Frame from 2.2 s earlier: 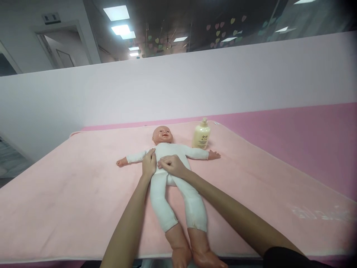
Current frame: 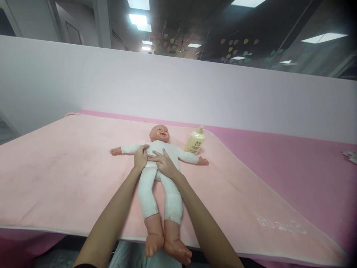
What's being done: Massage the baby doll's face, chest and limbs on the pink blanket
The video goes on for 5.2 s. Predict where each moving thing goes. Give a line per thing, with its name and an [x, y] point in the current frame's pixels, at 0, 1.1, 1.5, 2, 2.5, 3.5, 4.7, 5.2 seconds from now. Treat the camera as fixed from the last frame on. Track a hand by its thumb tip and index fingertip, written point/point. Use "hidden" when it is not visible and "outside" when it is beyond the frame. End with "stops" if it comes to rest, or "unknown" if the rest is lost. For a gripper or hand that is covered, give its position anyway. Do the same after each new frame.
left hand: [144, 151]/[149, 146] [162, 162]/[171, 166] [163, 154]/[164, 147] [147, 149]/[151, 145] [145, 153]/[153, 148] [149, 149]/[151, 146] [165, 154]/[166, 147] [144, 151]/[149, 146]
right hand: [158, 163]/[146, 161] [174, 152]/[171, 148] [171, 151]/[169, 150] [154, 158]/[153, 158] [157, 153]/[160, 146] [162, 152]/[157, 155] [173, 148]/[168, 148] [151, 159]/[148, 161]

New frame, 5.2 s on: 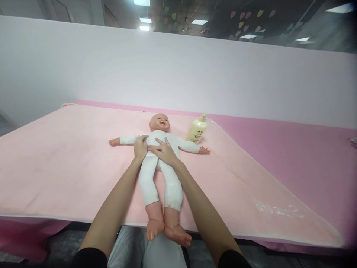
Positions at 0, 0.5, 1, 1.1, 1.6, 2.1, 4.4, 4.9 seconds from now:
left hand: [143, 142]/[149, 136] [145, 143]/[153, 139] [166, 153]/[173, 155] [170, 153]/[175, 151] [156, 141]/[154, 134] [151, 140]/[152, 134] [145, 140]/[151, 130] [142, 138]/[133, 125]
right hand: [151, 149]/[147, 152] [156, 142]/[160, 135] [176, 137]/[170, 138] [177, 137]/[170, 138] [165, 142]/[163, 148] [156, 145]/[152, 144] [183, 144]/[179, 134] [182, 141]/[191, 136]

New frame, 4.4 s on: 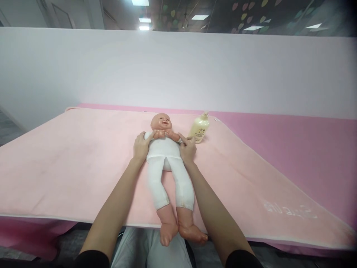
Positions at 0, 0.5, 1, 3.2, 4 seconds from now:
left hand: [146, 140]/[152, 130] [143, 138]/[134, 125] [141, 137]/[132, 125] [141, 136]/[127, 127] [139, 136]/[126, 129]
right hand: [185, 143]/[181, 134] [184, 140]/[193, 135] [189, 142]/[198, 134] [190, 140]/[200, 130] [192, 141]/[201, 140]

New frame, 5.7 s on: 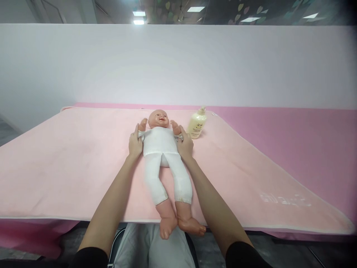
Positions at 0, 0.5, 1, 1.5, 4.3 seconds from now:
left hand: [140, 138]/[137, 125] [141, 139]/[143, 126] [139, 135]/[137, 131] [138, 135]/[126, 125] [169, 194]/[174, 165]

